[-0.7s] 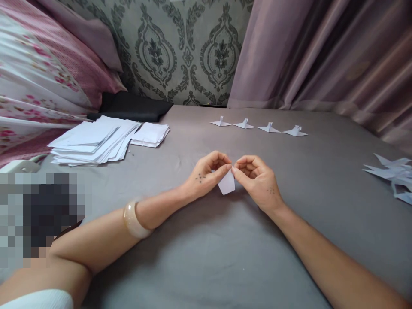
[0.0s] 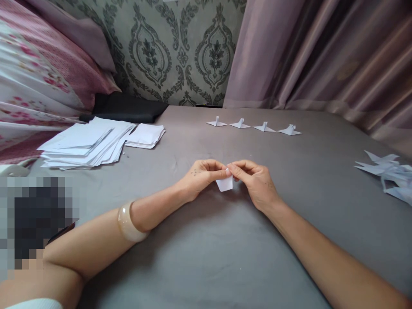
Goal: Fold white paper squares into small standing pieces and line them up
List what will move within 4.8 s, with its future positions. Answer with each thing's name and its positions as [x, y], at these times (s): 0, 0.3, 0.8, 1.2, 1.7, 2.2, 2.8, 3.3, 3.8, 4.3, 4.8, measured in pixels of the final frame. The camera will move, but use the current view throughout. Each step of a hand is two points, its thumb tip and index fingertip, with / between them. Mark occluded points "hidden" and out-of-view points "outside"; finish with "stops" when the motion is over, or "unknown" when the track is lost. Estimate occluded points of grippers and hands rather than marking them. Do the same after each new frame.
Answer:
white folded paper piece: [225, 180] [234, 175] [228, 165] [223, 173] [222, 180] [230, 167] [224, 170] [226, 165] [227, 177] stops
left hand: [234, 172]/[230, 175] [235, 177]/[231, 181] [229, 168]/[226, 172] [231, 168]/[226, 173] [229, 164]/[221, 177] [233, 172]/[226, 178] [230, 164]/[223, 171] [226, 169]/[222, 170] [216, 173]/[224, 173] [217, 175]/[225, 173] [221, 173]/[225, 172]
right hand: [230, 166]/[229, 170] [236, 161]/[235, 167] [229, 166]/[227, 171] [225, 175]/[226, 181] [223, 180]/[226, 189] [231, 169]/[230, 177] [229, 171]/[227, 173] [229, 170]/[227, 172] [239, 178]/[227, 175] [236, 180]/[230, 174] [235, 183]/[230, 174]

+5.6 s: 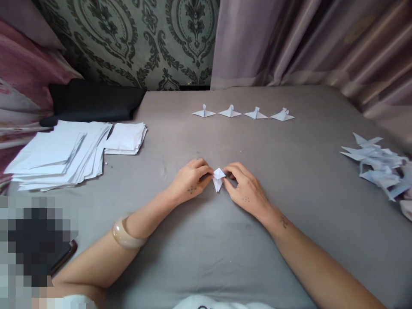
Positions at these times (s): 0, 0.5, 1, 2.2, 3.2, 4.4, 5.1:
left hand: [211, 175]/[215, 174] [214, 172]/[213, 175] [213, 172]/[213, 175] [212, 184]/[216, 180] [212, 172]/[212, 173] [217, 174]/[220, 173] [216, 182]/[219, 179]
right hand: [226, 178]/[222, 175] [227, 173]/[224, 177] [225, 173]/[225, 177] [228, 184]/[214, 177] [234, 181]/[222, 179] [234, 174]/[227, 171] [229, 184]/[225, 180]

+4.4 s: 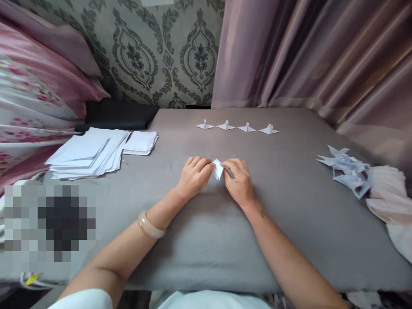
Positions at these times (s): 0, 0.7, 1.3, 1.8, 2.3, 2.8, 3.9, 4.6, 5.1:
white folded paper piece: [218, 169] [216, 176] [216, 178] [215, 176] [216, 177] [216, 177] [217, 176] [216, 178] [216, 163]
left hand: [211, 169]/[214, 168] [211, 178]/[214, 176] [211, 174]/[212, 175] [211, 173]/[211, 176] [212, 173]/[210, 176] [213, 176]/[216, 177] [207, 183]/[217, 177] [212, 175]/[212, 176] [209, 174]/[211, 172]
right hand: [225, 169]/[220, 166] [222, 180]/[219, 177] [221, 174]/[220, 177] [221, 174]/[221, 177] [223, 174]/[222, 178] [222, 178]/[214, 173] [226, 182]/[218, 178] [222, 177]/[221, 178] [222, 173]/[223, 171]

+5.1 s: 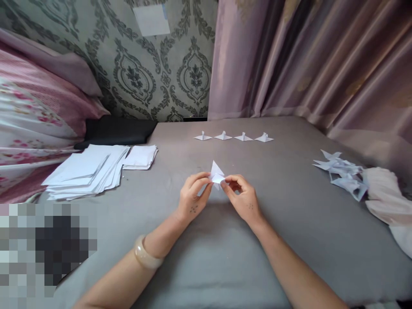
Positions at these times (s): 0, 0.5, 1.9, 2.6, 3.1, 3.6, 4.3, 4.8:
white folded paper piece: [216, 175] [220, 182] [216, 189] [216, 191] [218, 188] [216, 190] [213, 185] [215, 189]
left hand: [210, 186]/[212, 184] [213, 189]/[212, 181] [217, 188]/[214, 188] [217, 188]/[216, 187] [218, 190]/[216, 193] [218, 189]/[215, 193] [216, 187]/[216, 187] [219, 188]/[220, 188]
right hand: [223, 185]/[224, 182] [225, 186]/[223, 186] [221, 191]/[218, 190] [218, 190]/[216, 189] [220, 188]/[220, 190] [218, 190]/[218, 190] [211, 198]/[213, 203] [221, 191]/[218, 186]

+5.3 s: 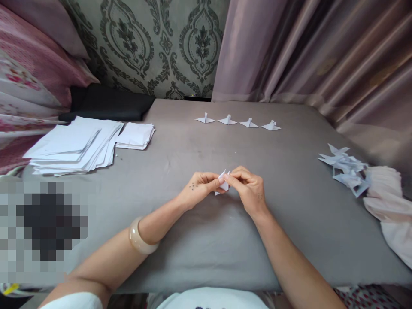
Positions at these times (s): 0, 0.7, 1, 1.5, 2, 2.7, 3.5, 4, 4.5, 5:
white folded paper piece: [223, 182] [223, 183] [224, 185] [225, 187] [213, 173] [215, 177] stops
left hand: [228, 181]/[230, 183] [227, 181]/[230, 184] [227, 181]/[231, 187] [229, 186]/[230, 188] [217, 170]/[219, 174] [209, 176]/[213, 174] [206, 181]/[215, 178] [211, 175]/[214, 177] stops
right hand: [226, 175]/[227, 184] [225, 175]/[223, 181] [226, 174]/[224, 183] [227, 171]/[227, 180] [223, 171]/[219, 172] [222, 177]/[219, 177] [224, 184]/[219, 179] [225, 179]/[220, 180] [222, 176]/[221, 179] [222, 175]/[221, 179]

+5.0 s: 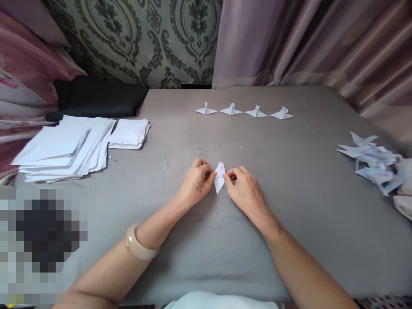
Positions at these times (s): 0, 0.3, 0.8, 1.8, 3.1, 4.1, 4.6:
white folded paper piece: [220, 177] [220, 177] [221, 177] [221, 176] [221, 173] [225, 183] [223, 182]
left hand: [214, 174]/[214, 177] [215, 174]/[214, 176] [212, 180]/[219, 180] [224, 186]/[220, 178] [224, 182]/[220, 182] [222, 179]/[221, 175] [216, 179]/[221, 174]
right hand: [226, 175]/[226, 179] [226, 175]/[227, 179] [232, 179]/[228, 175] [233, 185]/[225, 184] [235, 181]/[227, 176] [231, 178]/[232, 173] [230, 181]/[225, 180]

